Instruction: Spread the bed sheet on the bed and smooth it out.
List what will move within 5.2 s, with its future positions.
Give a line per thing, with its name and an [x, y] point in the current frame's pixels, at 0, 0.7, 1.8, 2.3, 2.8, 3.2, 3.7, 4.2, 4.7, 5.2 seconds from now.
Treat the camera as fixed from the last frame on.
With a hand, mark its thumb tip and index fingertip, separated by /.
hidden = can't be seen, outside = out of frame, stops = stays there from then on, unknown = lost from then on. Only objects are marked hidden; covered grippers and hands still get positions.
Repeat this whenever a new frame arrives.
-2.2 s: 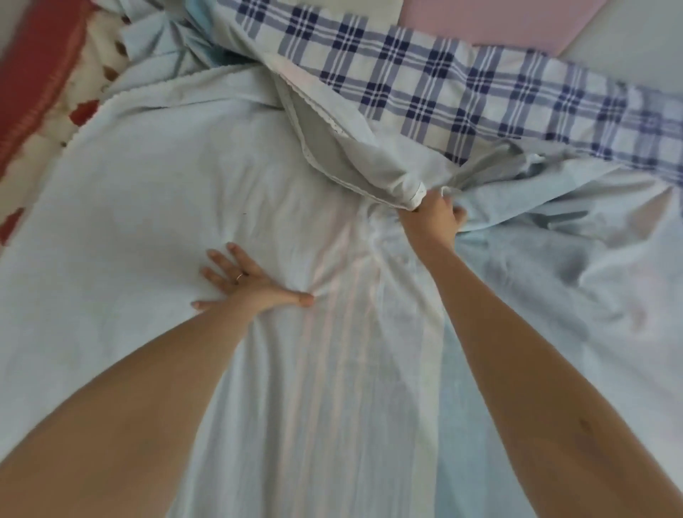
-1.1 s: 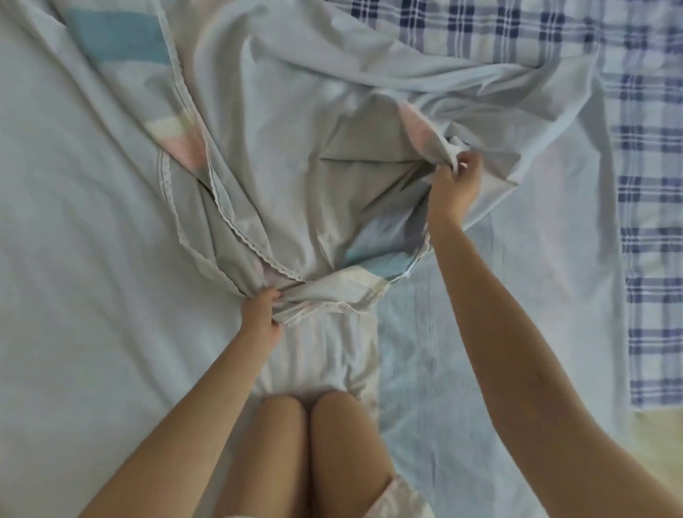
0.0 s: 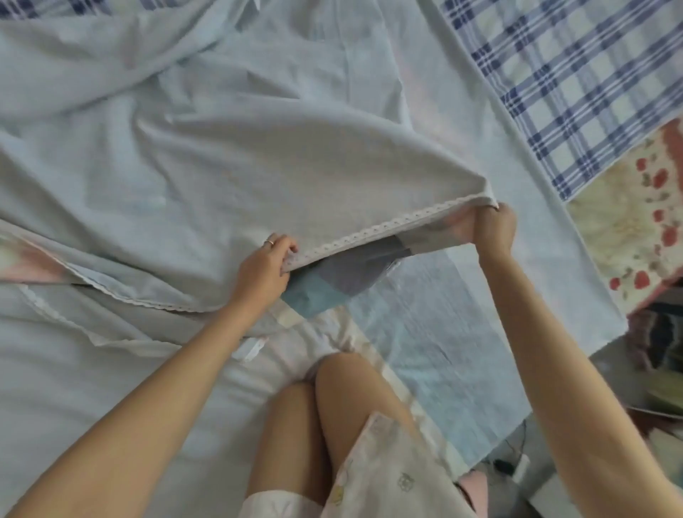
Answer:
pale blue striped bed sheet: [267, 203] [295, 214] [157, 300] hidden hidden hidden hidden hidden hidden hidden
left hand: [276, 271]/[290, 255] [331, 307]/[343, 305] [352, 329]/[321, 273] unknown
right hand: [480, 209]/[472, 214] [519, 222]/[518, 212] [575, 41]/[504, 4] unknown

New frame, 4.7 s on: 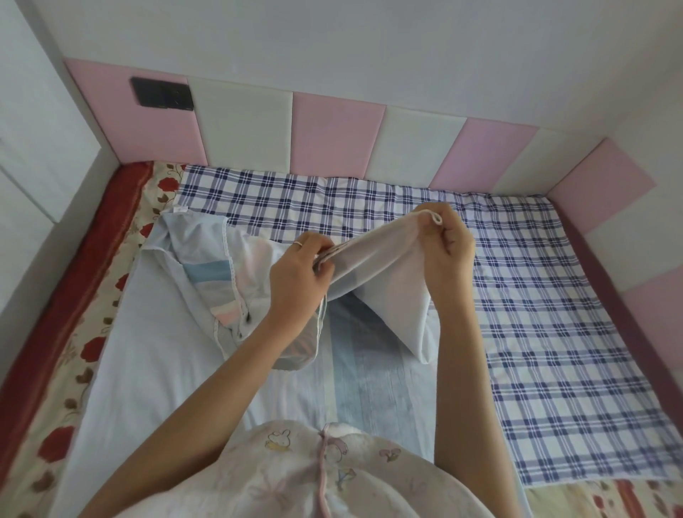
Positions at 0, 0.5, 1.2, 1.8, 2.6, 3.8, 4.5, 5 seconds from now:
pale blue striped bed sheet: [299, 363] [299, 372] [273, 349] [275, 349] [301, 365] [291, 358] [308, 369] [312, 364]
left hand: [325, 258]/[330, 250] [314, 284]/[327, 269] [354, 262]/[347, 251] [351, 262]/[360, 248] [328, 276]/[330, 280] [317, 272]/[324, 264] [308, 288]/[305, 277] [290, 298]/[288, 295]
right hand: [427, 220]/[412, 216] [472, 220]/[457, 222] [449, 213]/[436, 224] [445, 215]/[434, 226] [444, 232]/[432, 239] [366, 299]/[348, 275] [410, 280]/[388, 273] [451, 284]/[436, 279]

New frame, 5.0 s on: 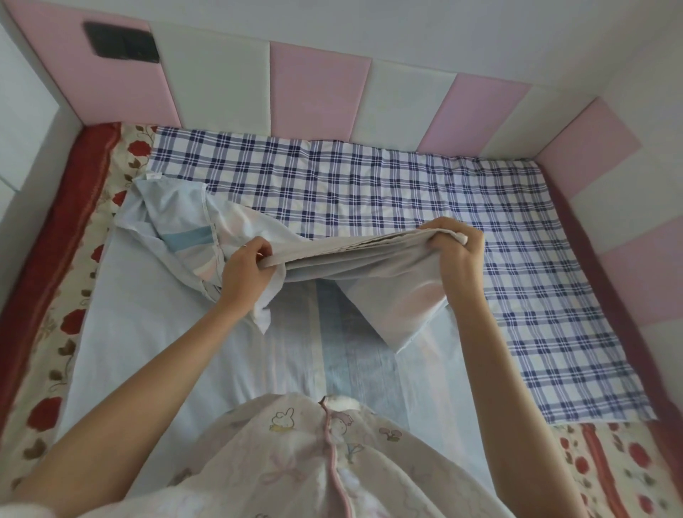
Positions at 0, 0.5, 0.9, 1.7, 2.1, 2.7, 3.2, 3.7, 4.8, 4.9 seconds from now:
pale blue striped bed sheet: [293, 326] [287, 314] [285, 321] [276, 329] [279, 334] [282, 330] [285, 332] [288, 334] [284, 335] [281, 331]
left hand: [271, 262]/[269, 259] [265, 223]/[270, 223] [306, 228]/[316, 222] [253, 266]/[245, 262] [253, 277]/[254, 269] [272, 272]/[267, 253] [263, 266]/[264, 268] [270, 302]/[270, 299] [234, 263]/[244, 258] [228, 251]/[238, 244]
right hand: [433, 242]/[417, 236] [466, 228]/[451, 219] [300, 269]/[320, 227] [372, 238]/[362, 248] [398, 214]/[385, 219] [408, 207]/[392, 210] [415, 203]/[400, 202] [393, 216]/[374, 218] [395, 244]/[382, 245] [388, 235]/[377, 238]

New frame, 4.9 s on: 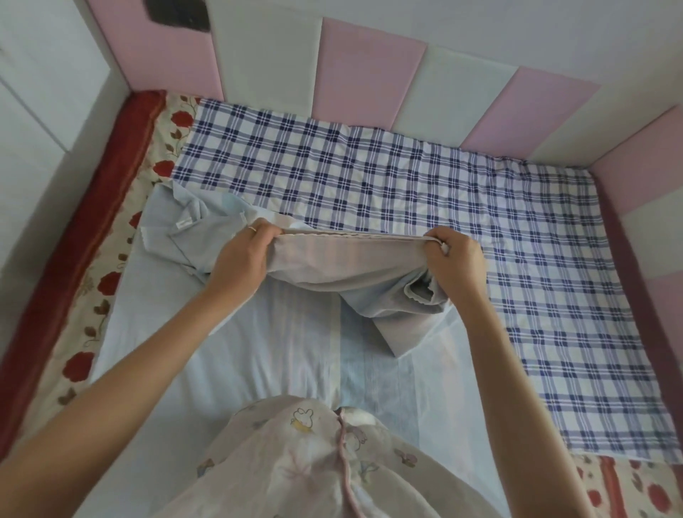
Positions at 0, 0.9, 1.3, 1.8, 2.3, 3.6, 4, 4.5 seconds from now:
pale blue striped bed sheet: [304, 320] [316, 267] [320, 264] [312, 281] [304, 345] [268, 330] stops
left hand: [268, 241]/[277, 234] [215, 23]/[234, 16] [229, 18]/[229, 10] [232, 106]/[237, 89] [294, 305]/[264, 292] [262, 290]/[266, 268] [253, 347]/[207, 318] [256, 356]/[208, 321]
right hand: [433, 242]/[420, 243] [522, 104]/[517, 80] [570, 75]/[560, 45] [553, 119]/[546, 95] [392, 304]/[421, 308] [332, 268]/[330, 232] [271, 317]/[277, 289] [277, 316]/[278, 294]

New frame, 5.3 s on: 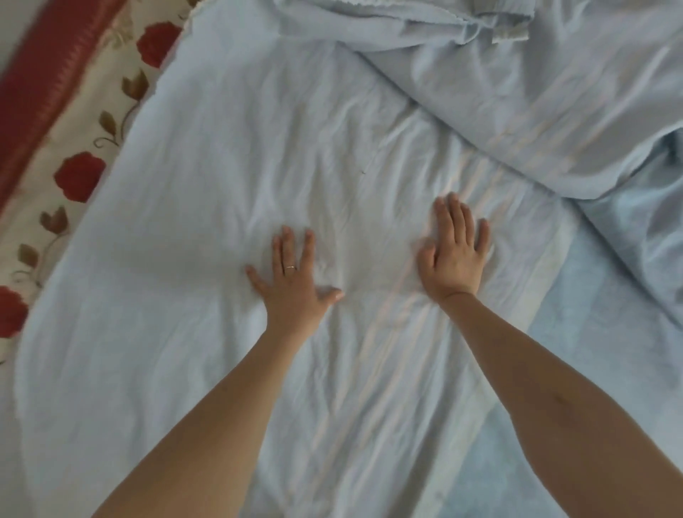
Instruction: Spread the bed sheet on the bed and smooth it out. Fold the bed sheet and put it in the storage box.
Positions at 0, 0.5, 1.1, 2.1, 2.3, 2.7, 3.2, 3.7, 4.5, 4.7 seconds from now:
pale blue striped bed sheet: [374, 224] [374, 224] [374, 224] outside outside outside hidden hidden hidden hidden
left hand: [344, 296]/[309, 229] [133, 453]/[145, 417] [29, 500]/outside outside outside outside unknown
right hand: [430, 243]/[444, 202] [213, 357]/[226, 303] outside/[91, 466] outside outside outside outside unknown

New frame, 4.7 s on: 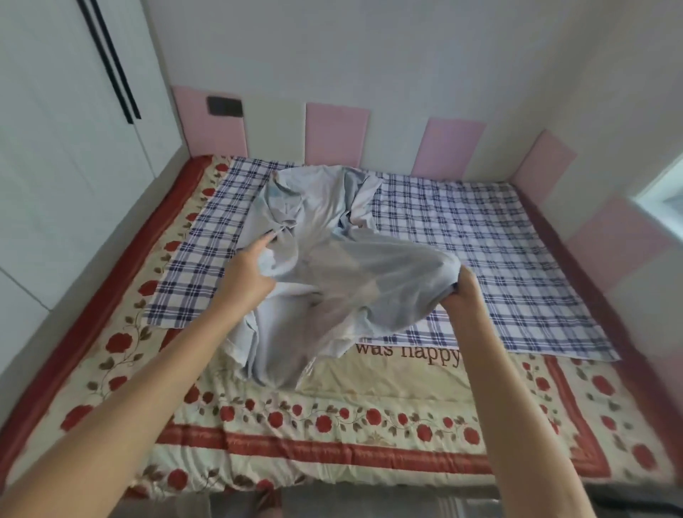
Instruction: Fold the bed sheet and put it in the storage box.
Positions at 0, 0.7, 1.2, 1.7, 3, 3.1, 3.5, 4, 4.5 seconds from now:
pale blue striped bed sheet: [331, 267] [351, 304] [333, 388] [341, 316] [361, 256] [360, 275] [365, 329] [376, 358] [382, 343]
left hand: [269, 279]/[270, 229] [276, 273]/[275, 305] outside [278, 241]/[271, 246] [248, 256]/[233, 249] [249, 289]/[230, 279] [255, 373]/[243, 365] [248, 449]/[251, 453] [294, 441]/[285, 444]
right hand: [450, 261]/[431, 263] [494, 287]/[481, 310] outside [419, 295]/[417, 301] [476, 271]/[482, 276] [469, 301]/[477, 308] [453, 407]/[469, 408] outside outside

